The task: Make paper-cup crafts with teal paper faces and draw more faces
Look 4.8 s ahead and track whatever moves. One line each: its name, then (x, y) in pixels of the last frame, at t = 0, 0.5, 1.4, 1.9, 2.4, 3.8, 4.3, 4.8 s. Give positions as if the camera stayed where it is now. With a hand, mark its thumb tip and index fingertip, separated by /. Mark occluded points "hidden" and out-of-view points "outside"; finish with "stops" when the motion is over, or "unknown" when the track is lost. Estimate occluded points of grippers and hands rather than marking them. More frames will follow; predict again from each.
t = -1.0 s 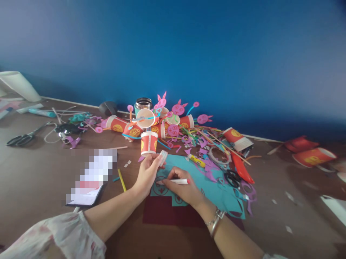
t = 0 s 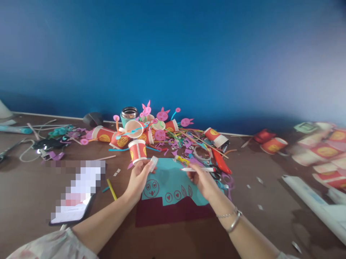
white marker with red ends: (199, 170) (194, 171) (203, 161) (177, 156) (168, 155) (181, 179) (184, 177) (176, 158)
small clear tape roll: (153, 164) (162, 170) (159, 167) (156, 167) stops
red marker cap: hidden hidden hidden hidden hidden (157, 175) (163, 182) (162, 156)
left hand: (152, 161)/(154, 162) (162, 171)/(162, 166) (159, 172)/(156, 161) (154, 171)/(153, 159) (157, 172)/(158, 159) (162, 176)/(162, 176) (166, 183)/(167, 184) (158, 171)/(161, 158)
right hand: (189, 163)/(188, 167) (185, 166)/(185, 171) (193, 152)/(189, 154) (173, 155)/(169, 145) (170, 151)/(164, 148) (170, 175)/(172, 179) (176, 170)/(176, 181) (186, 155)/(187, 161)

